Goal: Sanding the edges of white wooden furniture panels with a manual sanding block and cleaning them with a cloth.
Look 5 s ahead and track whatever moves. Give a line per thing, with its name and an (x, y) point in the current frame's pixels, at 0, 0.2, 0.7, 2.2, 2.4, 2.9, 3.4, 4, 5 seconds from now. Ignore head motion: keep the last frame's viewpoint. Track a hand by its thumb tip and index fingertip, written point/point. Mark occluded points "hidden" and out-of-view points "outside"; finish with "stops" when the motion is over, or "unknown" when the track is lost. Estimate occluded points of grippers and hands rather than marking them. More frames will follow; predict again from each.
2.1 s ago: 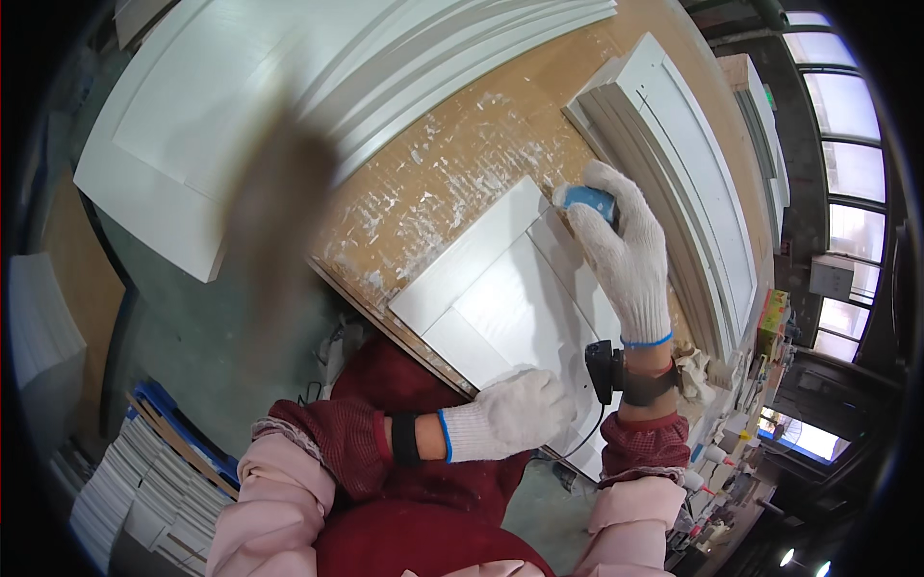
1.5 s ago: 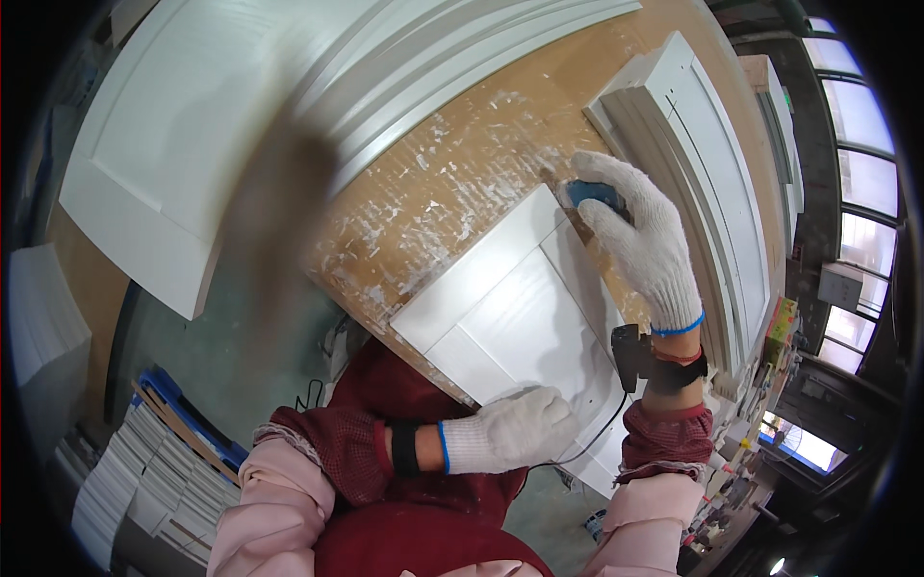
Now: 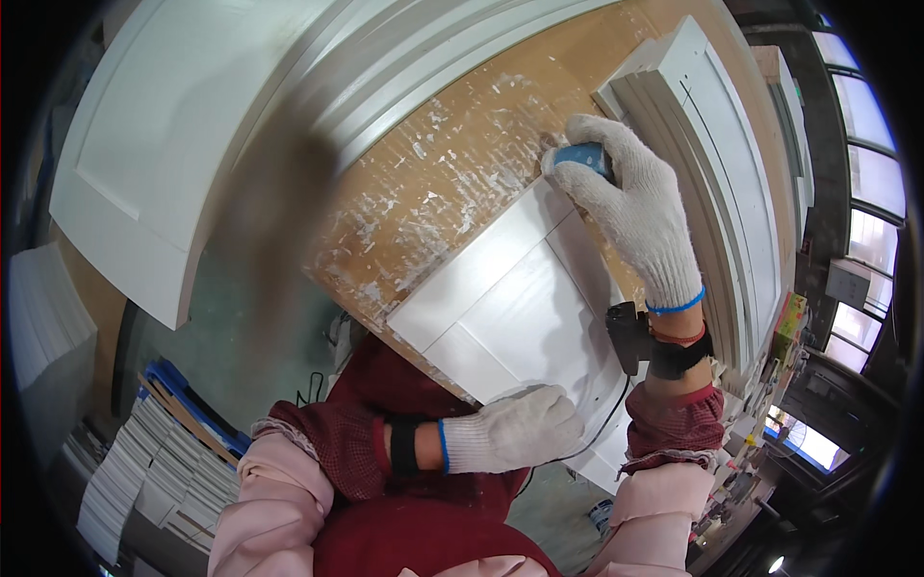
blue sanding block: (579, 159) (592, 161) (629, 192) (608, 219) (595, 243) (625, 250) (638, 356) (587, 489) (539, 489)
left hand: (548, 435)/(547, 431) (548, 437)/(549, 432) (552, 434)/(555, 429) (549, 435)/(552, 428) (549, 434)/(551, 426) (546, 436)/(552, 426) (461, 490)/(456, 468) (464, 478)/(431, 455) (507, 455)/(548, 437)
right hand: (562, 169)/(571, 133) (575, 165)/(588, 136) (611, 194)/(624, 174) (586, 225)/(609, 194) (572, 254)/(597, 216) (601, 259)/(629, 219) (619, 371)/(645, 326) (578, 497)/(595, 471) (536, 495)/(548, 472)

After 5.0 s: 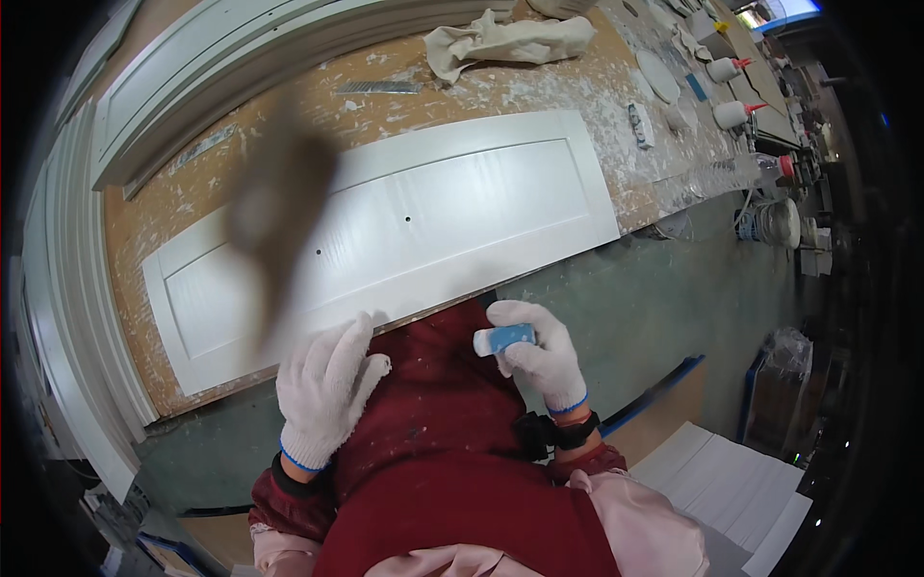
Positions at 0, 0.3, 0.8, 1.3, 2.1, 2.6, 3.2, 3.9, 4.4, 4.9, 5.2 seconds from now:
blue sanding block: (505, 339) (552, 314) (524, 303) (541, 294) (544, 291) (547, 286) (539, 290) (566, 287) (546, 285) (510, 299) (470, 313)
left hand: (378, 365)/(363, 318) (370, 337)/(344, 284) stops
right hand: (506, 349)/(495, 313) (535, 322)/(557, 287) (502, 312)/(535, 278) (515, 297)/(551, 269) (522, 292)/(555, 266) (524, 288)/(559, 262) (519, 292)/(555, 264) (547, 287)/(581, 266) (524, 287)/(560, 263) (488, 305)/(522, 274) (450, 321)/(476, 282)

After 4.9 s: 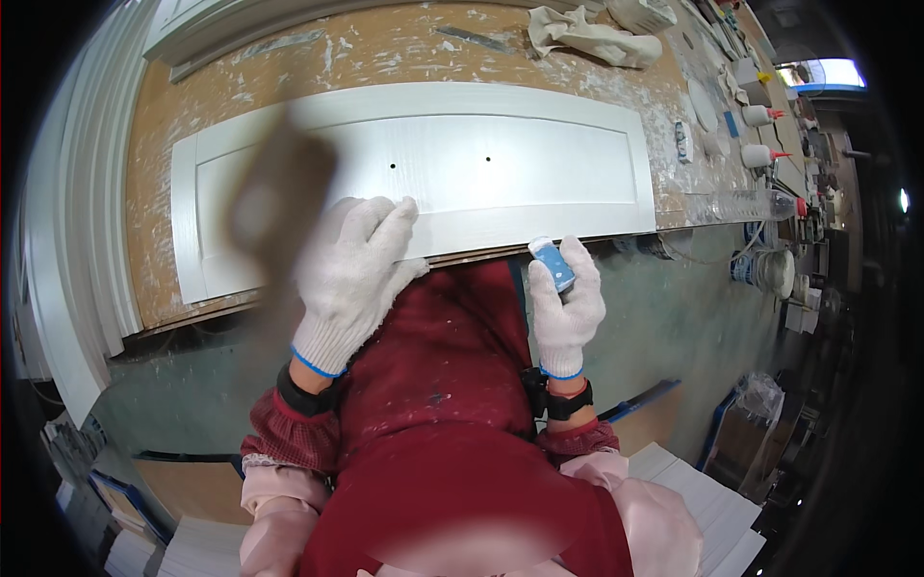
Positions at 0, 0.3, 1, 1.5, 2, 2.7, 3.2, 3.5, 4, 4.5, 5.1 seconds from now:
blue sanding block: (553, 264) (517, 268) (501, 268) (499, 272) (589, 272) (529, 271) (563, 257) (511, 267) (458, 278) (406, 288) (336, 307)
right hand: (531, 265)/(567, 243) (494, 273)/(529, 239) (474, 274)/(504, 237) (477, 275)/(506, 243) (564, 270)/(599, 253) (508, 279)/(539, 244) (541, 260)/(574, 233) (489, 274)/(515, 238) (436, 290)/(445, 250) (393, 304)/(381, 261) (326, 321)/(310, 280)

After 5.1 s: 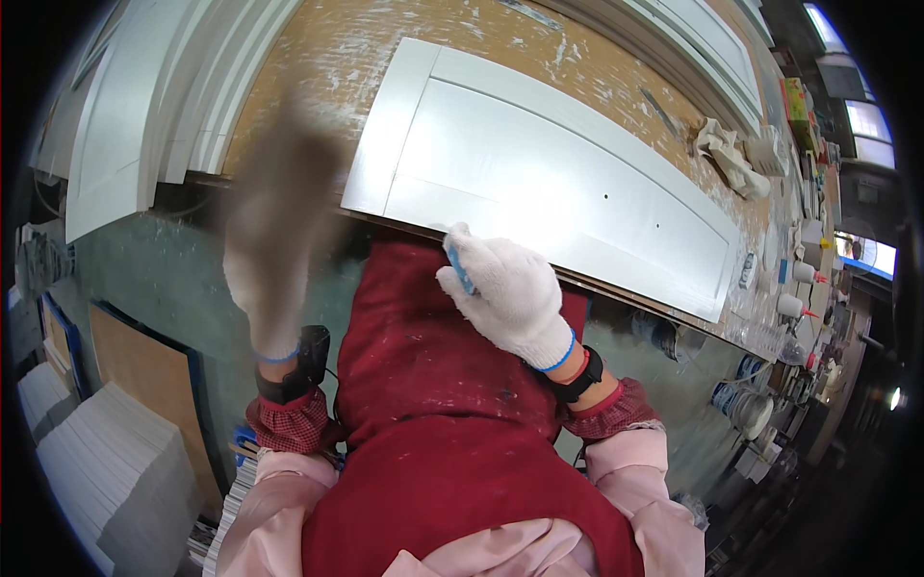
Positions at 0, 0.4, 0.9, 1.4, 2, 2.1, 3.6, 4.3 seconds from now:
blue sanding block: (459, 267) (466, 272) (586, 312) (622, 336) (665, 358) (664, 355) (602, 233) (582, 307)
left hand: (295, 214)/(279, 194) (291, 221)/(282, 203) (470, 266)/(475, 224) (534, 278)/(580, 233) (456, 233)/(501, 173) (472, 239)/(516, 180) (620, 251)/(613, 252) (576, 291)/(582, 282)
right hand: (440, 275)/(448, 230) (448, 293)/(449, 245) (561, 320)/(595, 284) (609, 338)/(635, 320) (657, 357)/(677, 345) (656, 355)/(678, 342) (582, 278)/(631, 228) (688, 145)/(694, 125)

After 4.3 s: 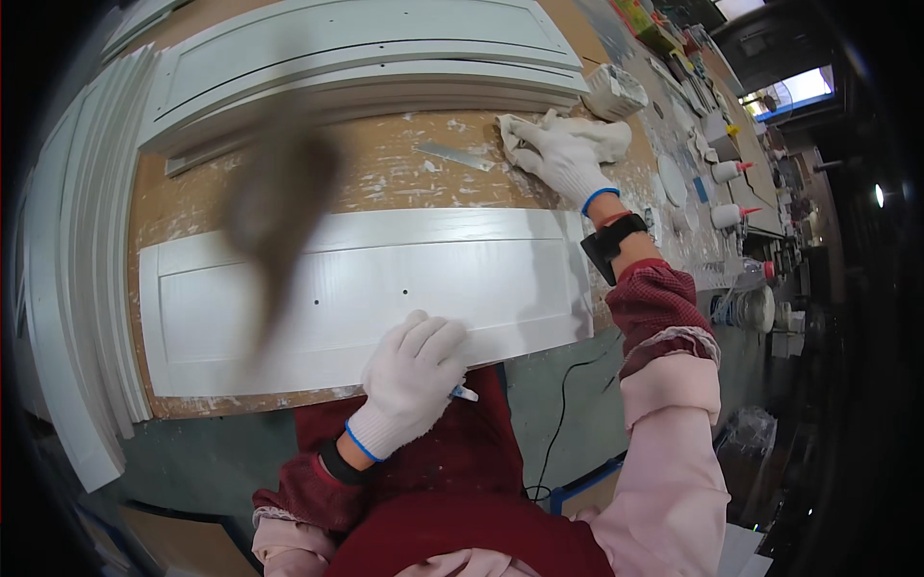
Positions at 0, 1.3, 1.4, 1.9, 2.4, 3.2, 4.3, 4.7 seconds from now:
blue sanding block: (461, 392) (510, 391) (511, 391) (516, 391) (517, 386) (516, 387) (518, 378) (510, 359)
beige cloth: (570, 138) (602, 255) (603, 247) (609, 264) (603, 237) (602, 222) (643, 263) (610, 358)
long white panel with two holes: (361, 297) (361, 297) (361, 297) (361, 297) (361, 297) (361, 297) (357, 301) (382, 286)
left hand: (451, 378)/(446, 375) (498, 375)/(501, 364) (498, 374)/(502, 364) (499, 374)/(503, 363) (500, 371)/(502, 359) (499, 372)/(503, 362) (500, 364)/(503, 353) (500, 350)/(505, 337)
right hand: (514, 151)/(513, 123) (569, 298)/(571, 292) (568, 286)/(567, 276) (570, 303)/(576, 302) (566, 264)/(571, 264) (559, 243)/(564, 245) (674, 252)/(667, 249) (649, 360)/(650, 353)

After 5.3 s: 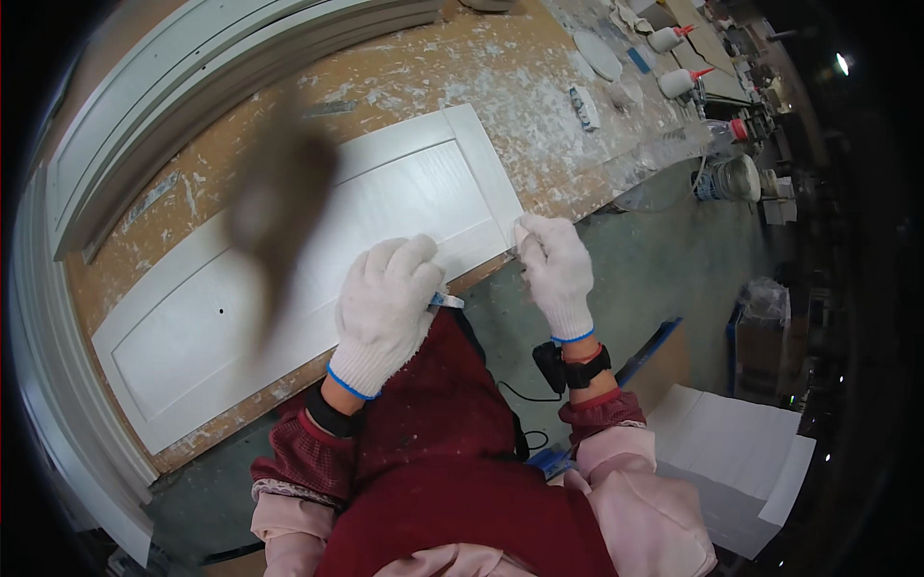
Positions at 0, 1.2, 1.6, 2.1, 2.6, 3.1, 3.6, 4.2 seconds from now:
blue sanding block: (443, 300) (413, 317) (294, 377) (288, 381) (274, 403) (243, 422) (253, 420) (399, 320)
beige cloth: (521, 235) (562, 257) (563, 236) (460, 207) (314, 276) (373, 251) (287, 286) (163, 362)
long white panel with two holes: (283, 278) (278, 271) (272, 269) (280, 257) stops
left hand: (432, 291)/(429, 278) (402, 312)/(396, 298) (298, 359)/(282, 357) (290, 366)/(273, 366) (277, 384)/(258, 382) (247, 400)/(226, 399) (253, 399)/(236, 401) (375, 323)/(361, 303)
right hand: (521, 236)/(521, 225) (576, 224)/(575, 211) (604, 207)/(603, 184) (464, 261)/(451, 244) (354, 323)/(336, 325) (398, 297)/(398, 293) (316, 299)/(300, 291) (212, 374)/(187, 390)

